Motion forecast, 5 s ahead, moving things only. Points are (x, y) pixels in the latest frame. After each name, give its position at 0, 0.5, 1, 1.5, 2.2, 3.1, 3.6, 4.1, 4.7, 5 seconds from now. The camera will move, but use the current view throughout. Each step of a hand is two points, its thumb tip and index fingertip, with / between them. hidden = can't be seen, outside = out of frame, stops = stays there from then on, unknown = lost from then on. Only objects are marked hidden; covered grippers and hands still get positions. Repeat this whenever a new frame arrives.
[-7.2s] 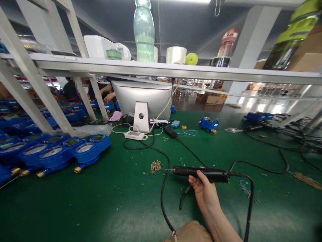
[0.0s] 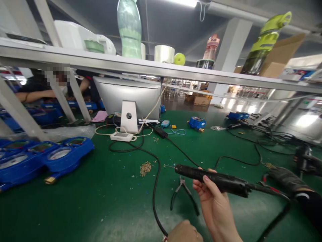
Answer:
black electric screwdriver: (211, 179) (187, 172) (189, 173) (187, 174) (293, 236) outside (282, 231) (192, 170) stops
right hand: (205, 177)/(210, 170) (185, 170)/(186, 168) (186, 171)/(190, 166) (185, 172)/(189, 166) (278, 226)/(299, 230) (281, 232)/(299, 234) (270, 223)/(281, 221) (188, 167)/(192, 163) (186, 169)/(191, 164) (187, 170)/(192, 164)

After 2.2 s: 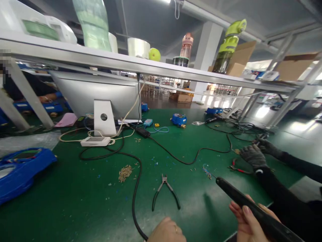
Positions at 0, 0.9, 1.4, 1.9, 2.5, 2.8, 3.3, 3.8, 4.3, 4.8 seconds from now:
black electric screwdriver: (251, 208) (258, 217) (243, 207) (172, 167) (170, 168) (171, 169) (219, 182) (242, 197) (248, 202) (236, 197)
right hand: (241, 204)/(255, 202) (243, 208)/(255, 205) (235, 203)/(243, 198) (168, 165)/(172, 160) (166, 167)/(171, 160) (167, 168)/(172, 161) (210, 177)/(219, 171) (230, 189)/(243, 188) (237, 195)/(249, 193) (226, 191)/(235, 188)

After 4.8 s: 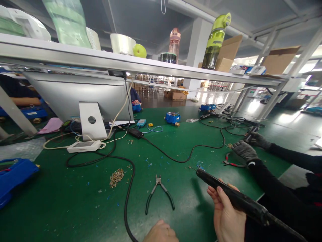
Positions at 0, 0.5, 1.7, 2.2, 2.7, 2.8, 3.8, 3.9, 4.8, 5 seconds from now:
black electric screwdriver: (227, 192) (224, 193) (158, 174) (157, 175) (187, 182) (212, 190) (241, 203) (242, 202) (157, 175) (159, 177)
right hand: (218, 187)/(227, 183) (215, 188)/(223, 183) (152, 174)/(160, 166) (152, 176)/(160, 166) (181, 183)/(188, 172) (204, 190)/(212, 181) (227, 195)/(240, 191) (228, 195)/(241, 191) (154, 176)/(161, 168) (154, 177)/(161, 168)

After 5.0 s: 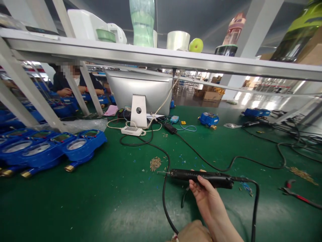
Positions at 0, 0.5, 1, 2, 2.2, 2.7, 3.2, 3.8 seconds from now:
black electric screwdriver: (201, 178) (202, 179) outside outside outside outside outside outside
right hand: (197, 177)/(201, 170) (199, 181)/(203, 172) outside outside outside outside outside outside

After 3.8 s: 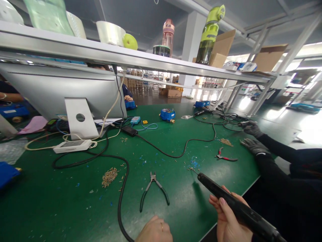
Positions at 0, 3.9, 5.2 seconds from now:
black electric screwdriver: (232, 203) (235, 207) (151, 177)
right hand: (221, 198)/(231, 193) (227, 204)/(234, 200) (145, 181)/(154, 169)

